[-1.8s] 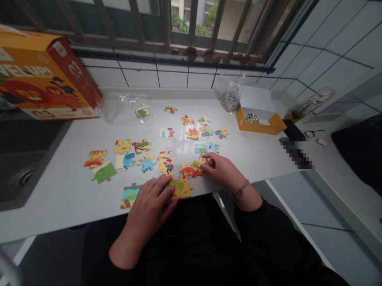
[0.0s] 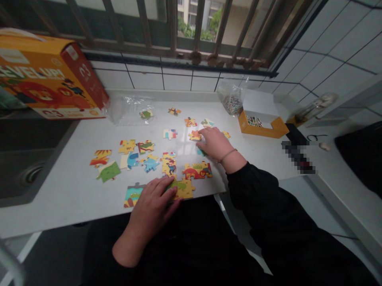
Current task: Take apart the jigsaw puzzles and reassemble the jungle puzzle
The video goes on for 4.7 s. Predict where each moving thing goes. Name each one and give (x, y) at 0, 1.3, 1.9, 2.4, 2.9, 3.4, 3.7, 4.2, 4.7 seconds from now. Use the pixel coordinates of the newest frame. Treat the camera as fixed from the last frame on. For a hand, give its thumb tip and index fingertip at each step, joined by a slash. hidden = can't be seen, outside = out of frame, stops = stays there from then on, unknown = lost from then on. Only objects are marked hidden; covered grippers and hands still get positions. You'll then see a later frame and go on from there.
orange lion body corner piece: (195, 136) (203, 184) (206, 183) (206, 185) (206, 185) (205, 185) (205, 183) (202, 181) (202, 180)
right hand: (198, 144)/(198, 137) (205, 183)/(200, 177) (209, 184)/(207, 175) (212, 196)/(207, 188) (212, 195)/(207, 187) (206, 194)/(200, 183) (206, 190)/(200, 180) (204, 187)/(197, 178) (205, 186)/(197, 178)

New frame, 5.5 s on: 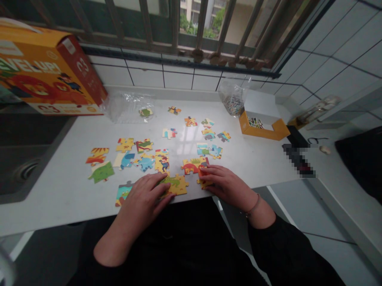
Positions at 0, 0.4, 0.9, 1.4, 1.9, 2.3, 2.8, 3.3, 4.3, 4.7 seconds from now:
orange and yellow striped puzzle piece: (97, 156) (97, 156) (97, 156) (97, 156) (97, 156) (97, 156) (97, 156) (124, 165) (188, 188) (195, 183)
right hand: (207, 187)/(200, 180) (207, 187)/(199, 180) (224, 155)/(222, 154) (223, 141)/(227, 138) (225, 142)/(227, 139) (225, 142)/(227, 140) (226, 143)/(227, 140) (226, 143)/(227, 141) (190, 182)/(191, 177) (199, 180)/(197, 176)

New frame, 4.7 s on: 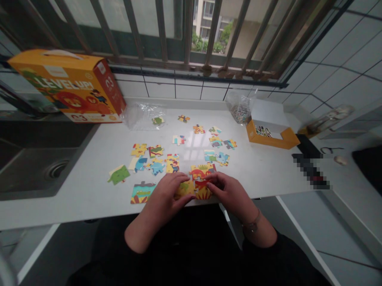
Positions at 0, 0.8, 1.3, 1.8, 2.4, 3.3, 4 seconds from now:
left hand: (192, 194)/(189, 178) (190, 198)/(193, 192) (189, 198)/(197, 190) (187, 198)/(196, 192) (186, 198)/(195, 192) (195, 200)/(204, 194) (193, 202)/(204, 194)
right hand: (207, 185)/(204, 181) (202, 182)/(205, 183) (200, 181)/(204, 182) (209, 190)/(207, 186) (212, 195)/(208, 187) (212, 194)/(209, 191) unknown

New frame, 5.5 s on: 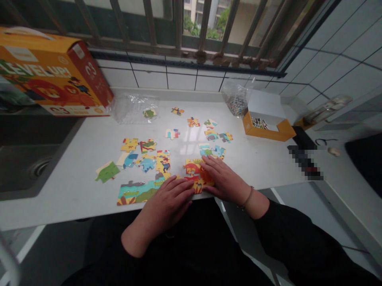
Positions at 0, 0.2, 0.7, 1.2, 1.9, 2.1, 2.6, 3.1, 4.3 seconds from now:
right hand: (203, 188)/(200, 165) (203, 187)/(198, 166) (204, 188)/(196, 169) (205, 191)/(198, 183) (213, 190)/(202, 188) (212, 194)/(201, 192) (210, 198)/(202, 197) (205, 192)/(200, 185) (197, 166)/(195, 159)

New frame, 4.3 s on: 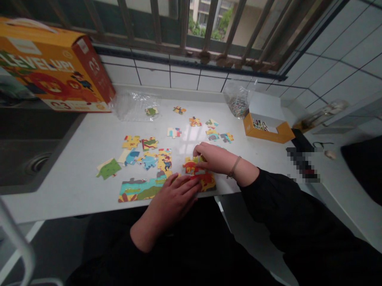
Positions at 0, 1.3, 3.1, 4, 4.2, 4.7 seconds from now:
green treetop puzzle piece: (109, 168) (109, 168) (109, 168) (109, 168) (109, 168) (91, 171)
right hand: (197, 165)/(195, 158) (197, 165)/(196, 160) (232, 174)/(230, 162) (226, 173)/(224, 169) (226, 173)/(223, 171) (224, 170)/(222, 170)

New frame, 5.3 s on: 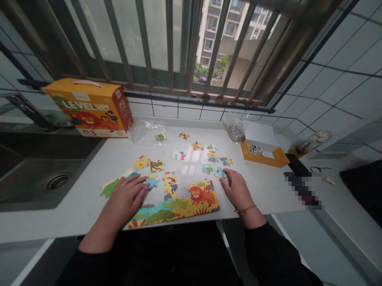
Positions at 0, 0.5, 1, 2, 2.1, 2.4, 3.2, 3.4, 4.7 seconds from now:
teal, green and yellow puzzle strip: (161, 213) (165, 211) (174, 211) (167, 212) stops
blue and cream puzzle piece: (131, 175) (130, 178) (130, 178) (130, 177) (129, 177) (131, 176) (172, 186) (171, 186) (120, 174)
green treetop puzzle piece: (110, 188) (112, 189) (112, 189) (116, 186) (116, 186) (118, 185) (111, 189) (111, 189) hidden
left hand: (146, 190)/(149, 187) (159, 203)/(158, 191) (179, 219)/(179, 194) (130, 182)/(126, 172) (130, 182)/(124, 171) (132, 183)/(127, 175) (169, 192)/(170, 182) (167, 191)/(168, 181) (118, 180)/(115, 172)

